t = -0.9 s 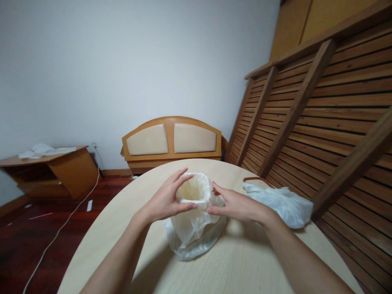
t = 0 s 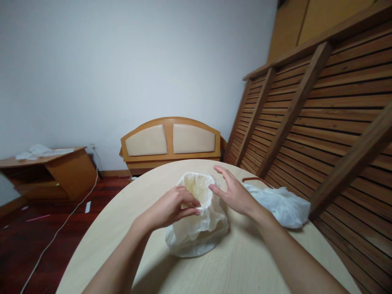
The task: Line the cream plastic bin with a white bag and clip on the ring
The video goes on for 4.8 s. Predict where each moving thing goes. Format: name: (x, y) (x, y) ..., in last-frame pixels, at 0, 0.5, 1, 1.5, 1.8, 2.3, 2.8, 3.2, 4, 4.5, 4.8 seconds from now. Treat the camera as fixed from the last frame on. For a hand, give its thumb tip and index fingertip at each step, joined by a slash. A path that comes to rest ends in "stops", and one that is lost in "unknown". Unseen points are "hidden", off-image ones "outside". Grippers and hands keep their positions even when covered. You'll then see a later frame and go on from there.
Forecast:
brown clip-on ring: (255, 184) (255, 184) (255, 184) (259, 187) (252, 190) (226, 161) (194, 177) (195, 184) (197, 187) stops
knotted bluish-white plastic bag: (281, 206) (281, 206) (286, 208) (296, 218) stops
left hand: (203, 214)/(201, 212) (203, 213)/(203, 211) (203, 210)/(202, 210) (204, 209)/(203, 209) (205, 209)/(204, 209) (183, 177)/(184, 171) (184, 175)/(183, 171) (182, 180)/(184, 176) (181, 184)/(184, 179) stops
right hand: (209, 185)/(212, 169) (215, 181)/(209, 179) (240, 192)/(244, 189) (245, 192)/(249, 191) (245, 195)/(242, 196) (228, 173)/(224, 170) (208, 199)/(201, 198) (206, 203)/(200, 200) (207, 206)/(204, 204) stops

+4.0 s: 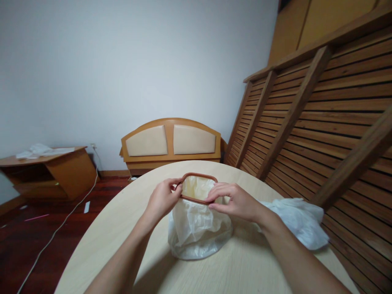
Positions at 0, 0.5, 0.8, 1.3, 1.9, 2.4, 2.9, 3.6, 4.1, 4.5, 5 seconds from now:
white plastic liner bag: (199, 220) (199, 222) (199, 222) (198, 222) (198, 222) (198, 222) (200, 222) (199, 222) (200, 222) (201, 225) (200, 229)
brown clip-on ring: (199, 188) (199, 188) (199, 188) (199, 189) (202, 179) (202, 180) (199, 185) (198, 188) (199, 188) (199, 190) (199, 192)
left hand: (181, 185)/(185, 180) (182, 186)/(185, 181) (184, 185)/(185, 180) (183, 186)/(184, 181) (189, 184)/(192, 177) (189, 193)/(195, 192) (178, 183)/(185, 180) (183, 183)/(187, 183) (182, 185)/(186, 183) (183, 188)/(185, 189) (184, 195)/(190, 178)
right hand: (208, 207)/(205, 205) (208, 207)/(205, 204) (208, 207)/(206, 204) (206, 208)/(204, 206) (207, 198)/(205, 197) (210, 196)/(209, 192) (202, 203)/(199, 202) (198, 209)/(191, 204) (199, 209)/(194, 202) (205, 196)/(204, 174) (206, 198)/(202, 177)

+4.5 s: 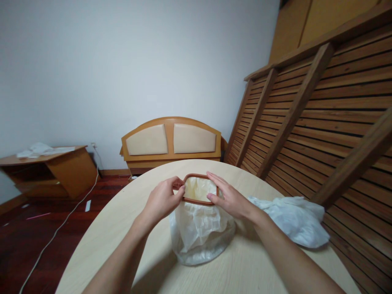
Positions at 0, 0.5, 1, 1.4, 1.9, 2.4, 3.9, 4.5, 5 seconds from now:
white plastic liner bag: (202, 224) (201, 227) (200, 229) (200, 229) (198, 231) (199, 232) (207, 213) (202, 204) (211, 199)
cream plastic bin: (200, 210) (199, 212) (199, 213) (198, 214) (196, 216) (197, 216) (206, 203) (206, 197) (215, 192)
brown clip-on ring: (200, 189) (199, 191) (200, 191) (199, 192) (196, 194) (198, 194) (207, 181) (207, 176) (218, 171)
left hand: (184, 187)/(186, 187) (185, 194)/(191, 177) (192, 195)/(195, 182) (191, 194)/(195, 184) (195, 205)/(195, 209) (199, 213)/(196, 214) (195, 195)/(199, 187) (199, 236)/(201, 234) (203, 241)/(203, 222)
right hand: (205, 195)/(205, 173) (207, 197)/(203, 176) (207, 198)/(199, 180) (206, 198)/(196, 184) (206, 208)/(209, 210) (209, 217)/(211, 214) (206, 195)/(196, 192) (215, 190)/(201, 182) (225, 183)/(212, 176)

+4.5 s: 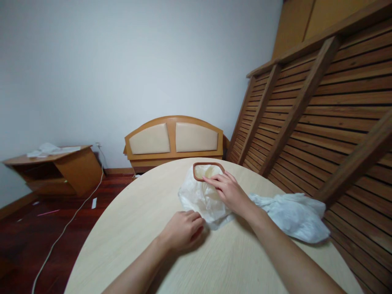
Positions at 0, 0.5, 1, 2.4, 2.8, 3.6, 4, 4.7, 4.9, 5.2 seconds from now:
white plastic liner bag: (203, 198) (212, 194) (212, 192) (230, 176) (237, 178) (243, 177) stops
cream plastic bin: (207, 192) (216, 188) (217, 187) (234, 171) (240, 173) (244, 172) stops
brown clip-on ring: (208, 172) (219, 167) (219, 167) (236, 156) (244, 157) stops
left hand: (201, 228)/(203, 227) (204, 232)/(205, 216) (208, 234)/(208, 215) (203, 234)/(205, 220) (203, 234)/(205, 220) (205, 234)/(207, 221) (206, 234)/(209, 220) (204, 222)/(205, 206) (203, 221)/(204, 207) unknown
right hand: (216, 186)/(202, 178) (226, 179)/(213, 172) (225, 180)/(212, 173) (240, 161)/(233, 158) (252, 163)/(243, 158) (229, 206)/(231, 197) (223, 217)/(225, 202) (207, 223)/(208, 203) stops

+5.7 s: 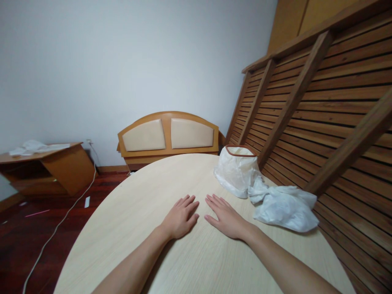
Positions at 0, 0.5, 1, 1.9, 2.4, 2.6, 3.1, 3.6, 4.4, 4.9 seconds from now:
white plastic liner bag: (237, 171) (237, 171) (237, 171) (233, 175) (206, 186) (202, 192) (201, 195) (203, 193) (203, 193) (199, 195)
cream plastic bin: (238, 166) (238, 166) (238, 166) (235, 169) (206, 183) (202, 189) (200, 189) (201, 187) (207, 185) (207, 185)
brown clip-on ring: (241, 151) (241, 151) (241, 151) (236, 153) (207, 168) (203, 175) (201, 173) (211, 159) (241, 178) (241, 179)
left hand: (197, 216)/(200, 204) (197, 217)/(199, 204) (197, 216)/(200, 204) (194, 217)/(197, 205) (189, 202)/(181, 182) (194, 206)/(177, 180) (201, 211)/(186, 182) (195, 207)/(172, 179) (178, 204)/(176, 190) (172, 192)/(170, 188)

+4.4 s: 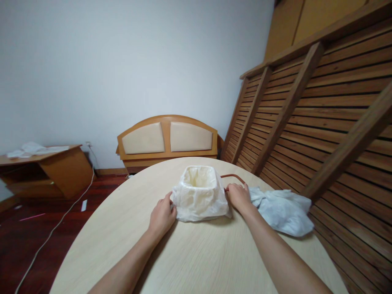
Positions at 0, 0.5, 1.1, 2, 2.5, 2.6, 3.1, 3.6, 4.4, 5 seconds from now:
white plastic liner bag: (200, 197) (195, 198) (198, 189) (175, 191) (184, 190) (186, 189) (161, 197) (166, 204) (179, 207) (161, 212)
left hand: (175, 207)/(173, 194) (168, 196)/(167, 192) (172, 197)/(173, 184) (149, 189)/(151, 183) (174, 205)/(169, 184) (175, 203)/(177, 205) (131, 180)/(138, 179) (142, 181)/(145, 186) (170, 209)/(176, 197) (153, 203)/(150, 191)
right hand: (229, 190)/(227, 192) (220, 197)/(219, 193) (223, 161)/(219, 158) (201, 197)/(178, 195) (195, 226)/(180, 233) (196, 225)/(178, 226) (195, 199)/(190, 166) (199, 191)/(190, 189) (182, 228)/(173, 182) (167, 232)/(163, 179)

